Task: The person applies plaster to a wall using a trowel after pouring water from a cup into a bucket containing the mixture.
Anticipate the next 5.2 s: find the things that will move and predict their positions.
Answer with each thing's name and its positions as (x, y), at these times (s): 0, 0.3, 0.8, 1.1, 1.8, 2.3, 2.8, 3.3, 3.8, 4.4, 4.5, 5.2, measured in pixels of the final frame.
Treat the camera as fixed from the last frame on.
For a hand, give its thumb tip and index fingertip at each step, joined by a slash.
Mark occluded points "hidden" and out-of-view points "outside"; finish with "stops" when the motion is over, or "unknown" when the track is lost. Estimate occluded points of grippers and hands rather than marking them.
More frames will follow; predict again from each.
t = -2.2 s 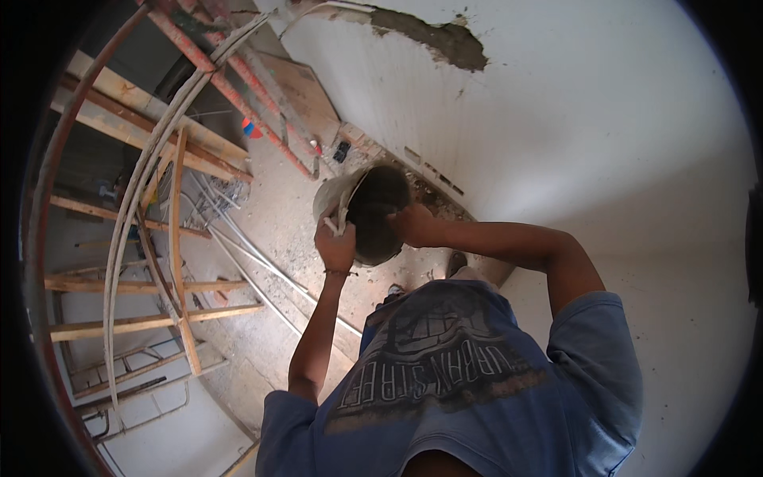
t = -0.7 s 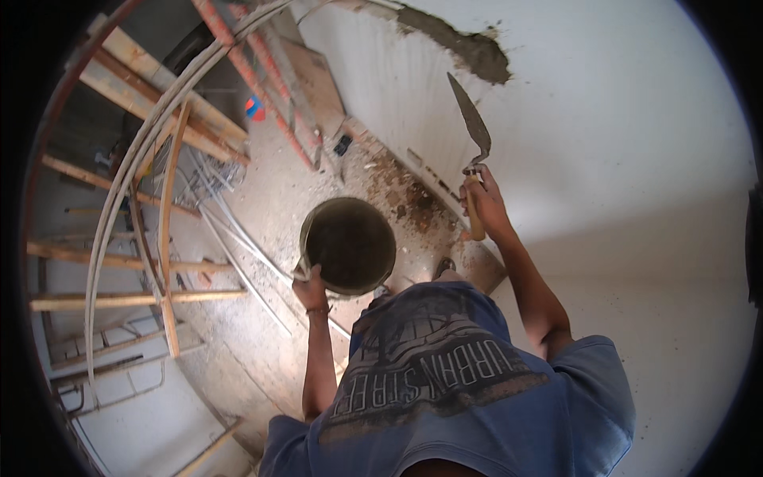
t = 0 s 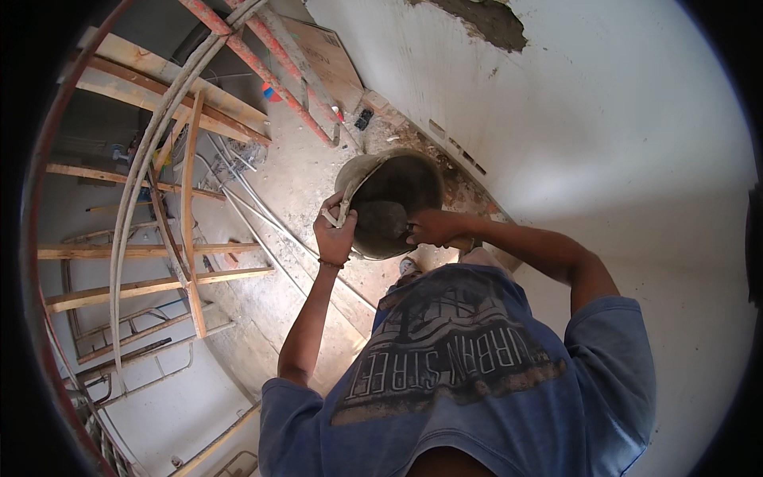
round plaster bucket: (389, 203) (372, 189) (365, 243) (376, 249) (351, 175) (353, 167) (352, 158) (360, 168) (348, 181) (356, 218) (361, 221) (364, 220)
trowel with wooden handle: (408, 225) (427, 211) (392, 109) (457, 25) (372, 194) (359, 147) (354, 163) (386, 183) (409, 178) (377, 16) (407, 12) (382, 27)
left hand: (352, 212)/(345, 197) (313, 206)/(329, 212) (333, 264)/(338, 269) (346, 271)/(347, 273) (306, 193)/(301, 188) (322, 181)/(312, 173) (309, 174)/(303, 167) (331, 175)/(322, 162) (307, 201)/(307, 198) (328, 239)/(323, 236) (334, 248)/(328, 249) (339, 247)/(339, 250)
right hand: (410, 241)/(411, 233) (441, 219)/(433, 198) (415, 91)/(419, 106) (464, 24)/(464, 36) (391, 207)/(384, 197) (373, 171)/(369, 165) (373, 189)/(366, 183) (393, 192)/(393, 183) (422, 177)/(421, 166) (393, 4)/(397, 13) (419, 20)/(421, 29) (370, 29)/(380, 37)

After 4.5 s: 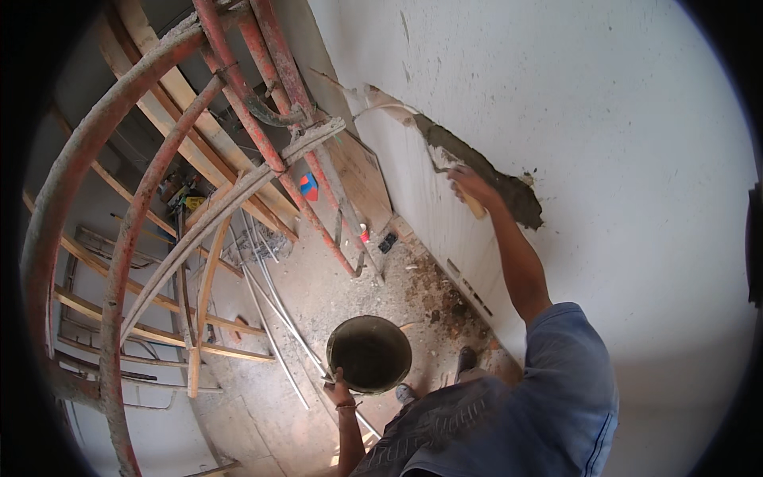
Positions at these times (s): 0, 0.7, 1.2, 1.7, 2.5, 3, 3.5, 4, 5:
round plaster bucket: (368, 354) (372, 354) (392, 370) (396, 345) (366, 360) (357, 333) (345, 308) (349, 300) (382, 300)
trowel with wooden handle: (441, 171) (417, 172) (420, 170) (451, 191) (447, 183) (430, 319) (362, 297) (355, 278) (402, 307)
left hand: (341, 373)/(335, 371) (345, 374)/(344, 375) (362, 385)/(360, 385) (364, 357)/(361, 354) (350, 376)/(349, 373) (328, 353)/(322, 343) (311, 326)/(307, 321) (316, 311)/(312, 299) (355, 313)/(349, 294)
right hand: (451, 182)/(451, 190) (406, 173)/(413, 182) (420, 170)/(422, 183) (452, 189)/(453, 202) (460, 179)/(461, 187) (447, 337)/(442, 327) (387, 321)/(380, 311) (383, 299)/(375, 288) (410, 322)/(412, 316)

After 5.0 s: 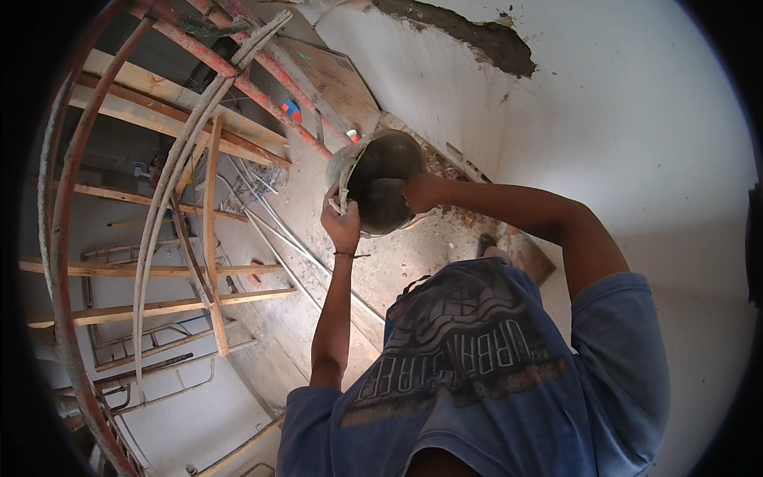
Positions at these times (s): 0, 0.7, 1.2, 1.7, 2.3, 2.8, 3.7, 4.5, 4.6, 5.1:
round plaster bucket: (377, 181) (384, 166) (388, 167) (387, 162) (392, 168) (387, 199) (385, 195) (393, 184) (396, 183) (397, 206)
trowel with wooden handle: (402, 187) (410, 162) (393, 159) (410, 138) (420, 168) (405, 221) (420, 184) (428, 178) (424, 152) (430, 200)
left hand: (350, 201)/(340, 183) (343, 184)/(340, 174) (343, 187)/(340, 176) (349, 182)/(343, 168) (371, 186)/(366, 166) (345, 216)/(336, 193) (359, 222)/(345, 207) (366, 205)/(354, 189) (377, 198)/(367, 180) (366, 213)/(368, 193)
right hand: (414, 202)/(415, 196) (422, 177)/(420, 166) (424, 174)/(415, 165) (431, 167)/(422, 155) (435, 180)/(433, 173) (410, 217)/(411, 231) (433, 203)/(430, 190) (443, 191)/(436, 177) (436, 171)/(433, 162) (439, 209)/(441, 207)

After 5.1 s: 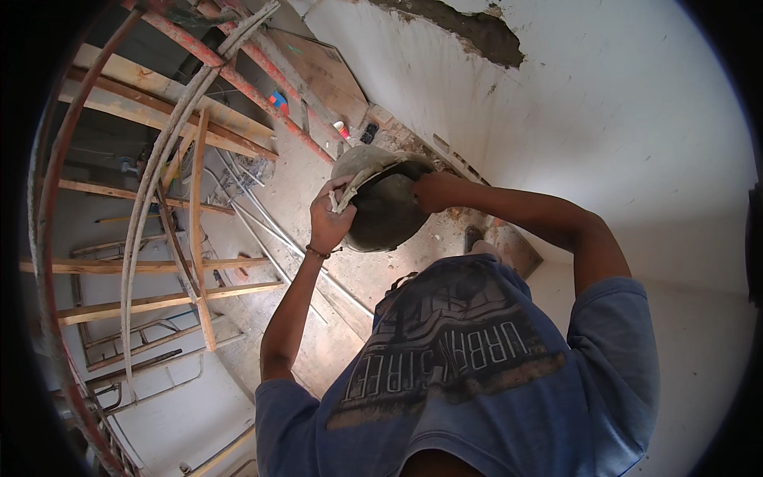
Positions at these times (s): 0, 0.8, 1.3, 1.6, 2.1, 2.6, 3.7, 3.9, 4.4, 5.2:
round plaster bucket: (380, 198) (348, 183) (362, 247) (374, 234) (388, 212) (400, 227) (415, 229) (413, 226) (392, 236) (418, 217)
trowel with wooden handle: (414, 192) (423, 176) (444, 160) (590, 199) (481, 101) (514, 90) (517, 91) (525, 91) (561, 135) (561, 126)
left hand: (349, 206)/(351, 185) (320, 214)/(319, 212) (339, 265)/(339, 265) (345, 255)/(344, 256) (360, 231)/(359, 233) (372, 240)/(369, 236) (384, 245)/(383, 245) (382, 244)/(381, 245) (363, 255)/(360, 253) (386, 233)/(383, 232)
right hand: (423, 201)/(426, 199) (425, 193)/(427, 182) (473, 142)/(479, 158) (597, 194)/(590, 209) (478, 116)/(482, 116) (506, 98)/(514, 103) (503, 97)/(504, 108) (514, 99)/(515, 111) (541, 144)/(542, 151) (544, 137)/(545, 145)

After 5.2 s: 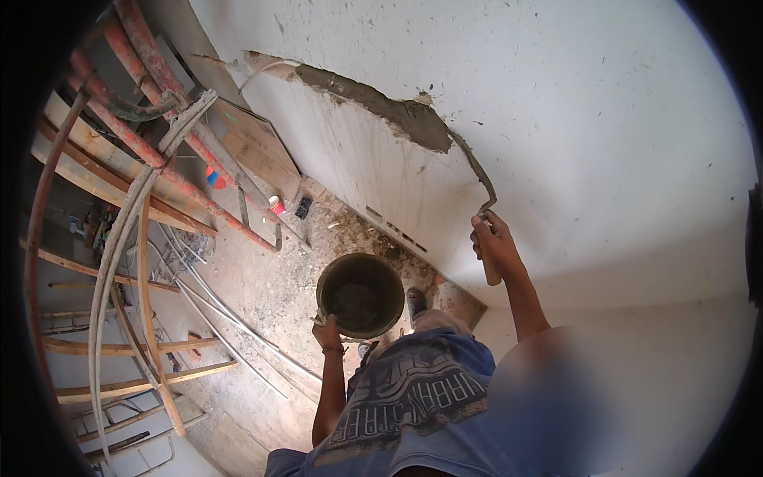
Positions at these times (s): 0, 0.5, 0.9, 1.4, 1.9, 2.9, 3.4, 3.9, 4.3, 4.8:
round plaster bucket: (360, 296) (348, 303) (353, 306) (345, 301) (352, 308) (345, 308) (362, 295) (342, 301) (352, 303) (349, 291)
trowel with wooden handle: (489, 204) (451, 164) (483, 168) (445, 168) (476, 175) (455, 189) (446, 158) (453, 187) (437, 185) (450, 203)
left hand: (332, 316)/(329, 313) (323, 323)/(319, 322) (327, 326)/(326, 325) (321, 321)/(319, 320) (325, 329)/(323, 327) (321, 332)/(317, 329) (336, 317)/(335, 318) (317, 324)/(314, 321) (325, 325)/(323, 324) (321, 314)/(320, 311)
right hand: (473, 218)/(474, 224) (446, 186)/(447, 185) (463, 197)/(467, 197) (430, 186)/(436, 191) (458, 194)/(463, 202) (445, 208)/(449, 212) (442, 165)/(449, 175) (444, 202)/(447, 211) (437, 188)/(429, 200) (444, 212)/(441, 222)

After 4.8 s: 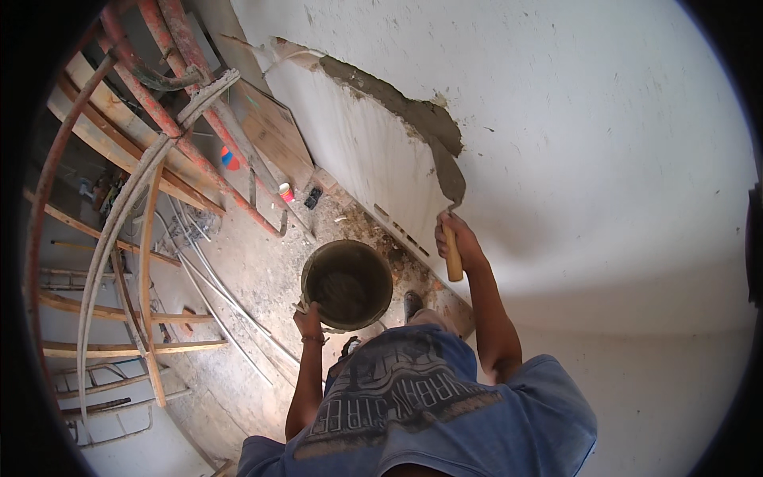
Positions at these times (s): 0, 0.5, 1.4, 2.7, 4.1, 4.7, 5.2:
round plaster bucket: (346, 285) (346, 291) (337, 270) (335, 306) (314, 249) (329, 250) (312, 255)
trowel with wooden handle: (453, 206) (467, 223) (474, 253) (326, 282) (337, 247) (351, 266) (356, 288)
left hand: (315, 304)/(315, 301) (315, 309)/(314, 307) (304, 298)/(302, 294) (306, 310)/(299, 313) (294, 274)/(281, 257) (317, 268)/(307, 248) (283, 287)/(274, 275)
right hand: (446, 215)/(442, 224) (451, 234)/(451, 241) (466, 268)/(464, 275) (349, 287)/(345, 283) (348, 265)/(350, 264) (354, 275)/(358, 270) (364, 286)/(364, 297)

